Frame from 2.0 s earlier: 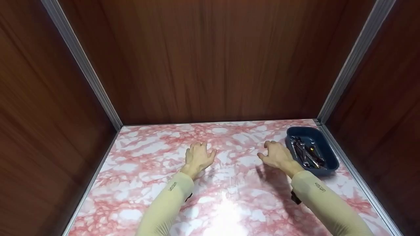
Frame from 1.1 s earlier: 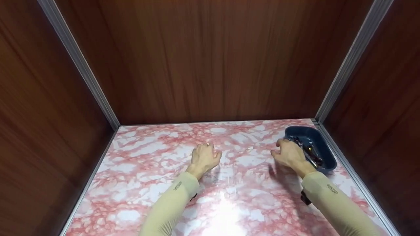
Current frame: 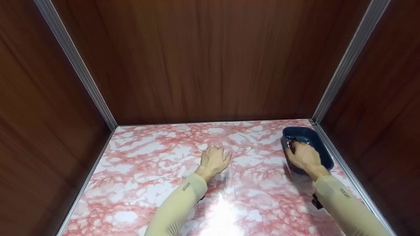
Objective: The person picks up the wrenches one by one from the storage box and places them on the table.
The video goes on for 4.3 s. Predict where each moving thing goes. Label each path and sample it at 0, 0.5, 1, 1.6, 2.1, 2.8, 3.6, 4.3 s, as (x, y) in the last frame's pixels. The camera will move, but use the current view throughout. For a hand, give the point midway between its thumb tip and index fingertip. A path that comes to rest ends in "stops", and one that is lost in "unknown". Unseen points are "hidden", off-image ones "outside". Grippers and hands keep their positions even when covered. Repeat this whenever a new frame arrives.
dark blue plastic storage box: (308, 149) (308, 149) (308, 149) (308, 149) (308, 149) (303, 150) (296, 150) (285, 152)
left hand: (230, 151) (234, 152) (240, 153) (252, 154) (259, 156) (267, 156) (276, 157) (275, 158)
right hand: (293, 148) (304, 147) (314, 149) (327, 151) (333, 155) (330, 155) (323, 155) (313, 156)

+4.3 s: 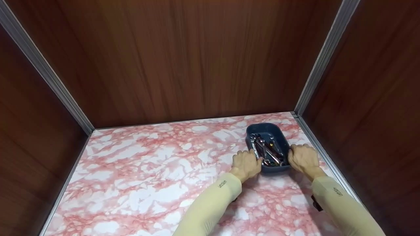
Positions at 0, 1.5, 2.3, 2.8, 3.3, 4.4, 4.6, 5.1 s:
dark blue plastic storage box: (268, 148) (254, 148) (242, 148) (235, 148) (227, 149) (212, 153) (210, 153) (207, 154)
left hand: (259, 154) (240, 152) (228, 152) (221, 152) (213, 153) (198, 156) (196, 156) (192, 160)
right hand: (296, 149) (277, 148) (266, 149) (258, 148) (250, 149) (235, 152) (233, 152) (230, 154)

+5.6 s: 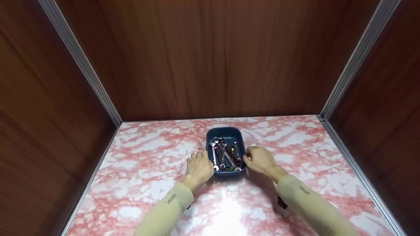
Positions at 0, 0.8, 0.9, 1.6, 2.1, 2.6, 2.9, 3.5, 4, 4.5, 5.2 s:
large silver open-ended wrench: (215, 156) (215, 156) (215, 156) (215, 156) (215, 156) (215, 156) (213, 155) (212, 155) (213, 156) (218, 151) (225, 144)
right hand: (249, 154) (243, 141) (241, 140) (230, 143) (221, 144) (217, 146) (216, 148) (217, 152) (217, 151) (219, 148) (227, 141)

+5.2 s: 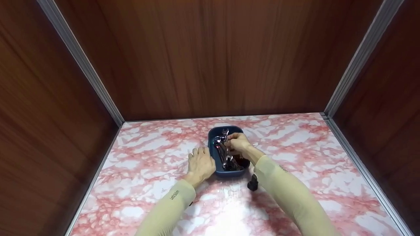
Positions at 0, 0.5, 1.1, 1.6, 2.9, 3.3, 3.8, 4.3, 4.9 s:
large silver open-ended wrench: (227, 144) (235, 142) (245, 142) (254, 143) (268, 153) stops
right hand: (229, 141) (236, 137) (246, 136) (256, 137) (270, 148) stops

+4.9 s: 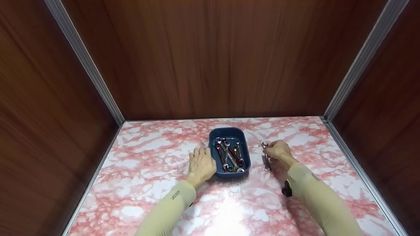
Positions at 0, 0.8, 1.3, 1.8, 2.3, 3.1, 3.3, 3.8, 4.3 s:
right hand: (269, 150) (259, 144) (251, 141) (242, 140) (236, 142) (231, 146) stops

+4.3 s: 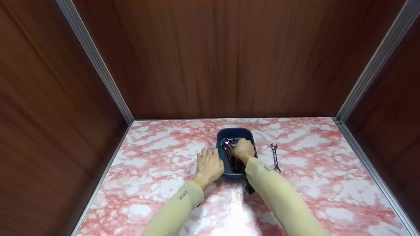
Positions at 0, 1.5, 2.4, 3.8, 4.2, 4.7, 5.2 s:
silver open-ended wrench: (234, 155) (236, 152) (242, 147) (255, 144) (261, 142) (268, 143) (274, 147)
right hand: (240, 147) (242, 147) (244, 143) (256, 139) (262, 139) (269, 140) (274, 143)

